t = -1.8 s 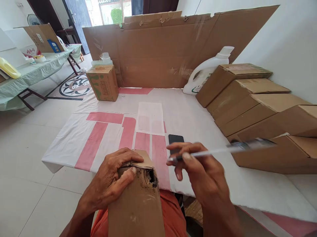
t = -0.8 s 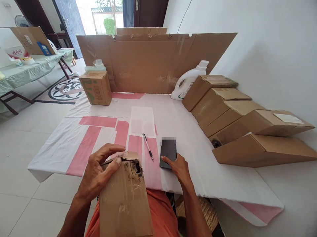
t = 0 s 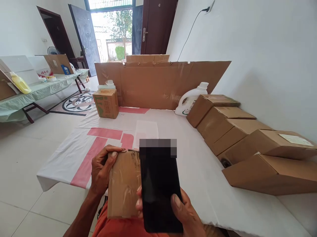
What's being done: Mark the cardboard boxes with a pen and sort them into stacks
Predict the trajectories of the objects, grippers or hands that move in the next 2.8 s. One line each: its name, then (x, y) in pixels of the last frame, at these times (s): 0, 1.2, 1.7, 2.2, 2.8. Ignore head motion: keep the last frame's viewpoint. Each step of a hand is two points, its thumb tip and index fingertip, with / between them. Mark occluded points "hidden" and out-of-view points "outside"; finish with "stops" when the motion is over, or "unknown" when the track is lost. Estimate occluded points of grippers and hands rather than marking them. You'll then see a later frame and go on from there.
taped cardboard box with torn corner: (124, 183) (128, 141) (128, 141) (129, 147) (109, 140)
black smartphone: (160, 188) (175, 161) (181, 164) stops
left hand: (118, 151)/(123, 151) (120, 124)/(121, 124) (113, 128)/(120, 132) unknown
right hand: (172, 181)/(143, 178) (183, 154)/(176, 165) (185, 160)/(187, 167) (137, 157)/(136, 154) (129, 137)/(120, 148)

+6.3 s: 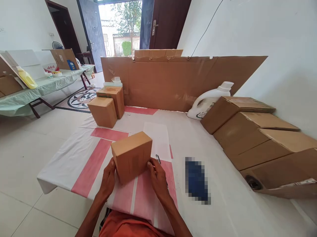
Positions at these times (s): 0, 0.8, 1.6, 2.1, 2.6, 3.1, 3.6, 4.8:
flat cardboard box with printed text: (132, 157) (134, 149) (143, 180) (139, 202) (134, 208) (139, 198) (159, 189) (155, 186)
black and clear pen: (158, 159) (158, 159) (158, 159) (158, 159) (158, 159) (177, 160) (170, 172) (183, 148)
left hand: (114, 160)/(122, 155) (126, 136)/(130, 128) (136, 151)/(132, 157) (135, 169)/(133, 157) (121, 176)/(116, 162) (128, 177)/(116, 159) (153, 176)/(142, 151) (146, 170)/(134, 152)
right hand: (149, 161)/(144, 157) (133, 160)/(138, 146) (155, 163)/(149, 153) (142, 168)/(142, 167) (141, 167)/(142, 159) (170, 160)/(172, 167) (159, 167)/(156, 165) (175, 148)/(176, 148)

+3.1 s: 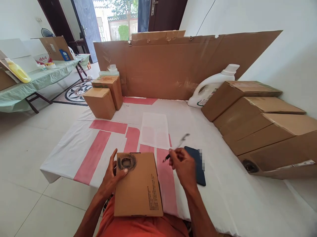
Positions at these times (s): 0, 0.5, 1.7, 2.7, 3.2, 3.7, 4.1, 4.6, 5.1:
flat cardboard box with printed text: (138, 184) (157, 176) (151, 173) (149, 170) (145, 165) (173, 164) (173, 162) (140, 158) (140, 157)
black and clear pen: (176, 148) (168, 159) (181, 136) (170, 147) stops
black smartphone: (197, 165) (197, 165) (197, 165) (194, 163) (161, 158) (155, 161) (157, 163) (190, 160) (195, 167)
left hand: (127, 166)/(115, 150) (151, 164)/(141, 141) (144, 159)/(132, 143) (140, 161)/(134, 149) (150, 156)/(141, 138) (149, 162)/(139, 140) (148, 162)/(138, 140) (131, 149)/(125, 140) (126, 148)/(123, 142)
right hand: (169, 148)/(170, 155) (157, 155)/(154, 153) (174, 136)/(175, 137) (189, 163)/(193, 166) (160, 165)/(157, 156) (169, 163)/(148, 159) (171, 163)/(148, 164) (201, 158)/(189, 159) (202, 167)/(200, 172)

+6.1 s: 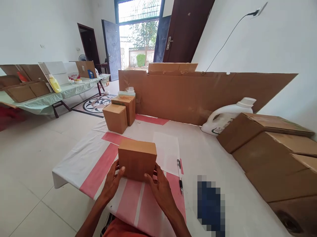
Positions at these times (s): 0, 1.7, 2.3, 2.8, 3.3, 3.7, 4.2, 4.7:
flat cardboard box with printed text: (137, 160) (108, 124) stops
cardboard box with white label: (295, 217) outside (173, 147) (143, 156) (145, 164) (157, 174) (168, 152) (166, 209)
left hand: (125, 165)/(124, 159) outside/(294, 188) (153, 156)/(155, 151) (130, 163)/(133, 160) (133, 172)/(131, 161) (136, 177)/(138, 170) (157, 164)/(155, 148) (149, 171)/(146, 155)
right hand: (148, 172)/(150, 160) outside (185, 171)/(181, 161) (154, 173)/(150, 168) (161, 179)/(157, 172) (178, 174)/(168, 170) (191, 151)/(177, 142) (166, 170)/(155, 158)

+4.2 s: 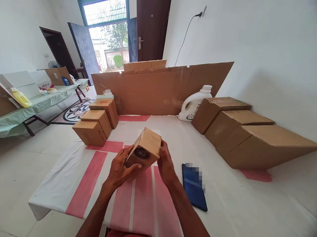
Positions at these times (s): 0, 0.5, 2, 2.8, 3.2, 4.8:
cardboard box with white label: (144, 150) (143, 205) (140, 211) (140, 214) (137, 213) (145, 212)
black and clear pen: (166, 161) (166, 161) (171, 162) (175, 186) (188, 176) (164, 175)
black smartphone: (194, 186) (194, 186) (194, 186) (194, 186) (194, 186) (202, 196)
left hand: (140, 163)/(136, 147) (130, 173)/(128, 157) (142, 189)/(136, 162) (145, 194)/(137, 164) (143, 196)/(136, 165) (148, 195)/(140, 163)
right hand: (165, 143)/(155, 137) (144, 167)/(136, 158) (166, 165)/(171, 171) (146, 179)/(143, 180) (155, 168)/(154, 174) (195, 193)/(195, 188)

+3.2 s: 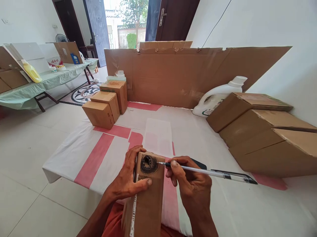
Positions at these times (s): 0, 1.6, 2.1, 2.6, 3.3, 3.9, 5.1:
cardboard box with white label: (145, 196) (153, 197) (144, 206) (136, 215) (144, 192) (140, 188) (138, 141)
black and clear pen: (207, 172) (171, 164) stops
black smartphone: (200, 165) (210, 191) (165, 193) (160, 191) (200, 175) stops
left hand: (151, 182)/(146, 152) (158, 183)/(150, 151) unknown
right hand: (169, 158)/(166, 164) (204, 187)/(201, 182) (191, 185)/(151, 191) (181, 182)/(146, 184) (208, 172)/(204, 181) (186, 184)/(189, 175) (140, 158)/(136, 151)

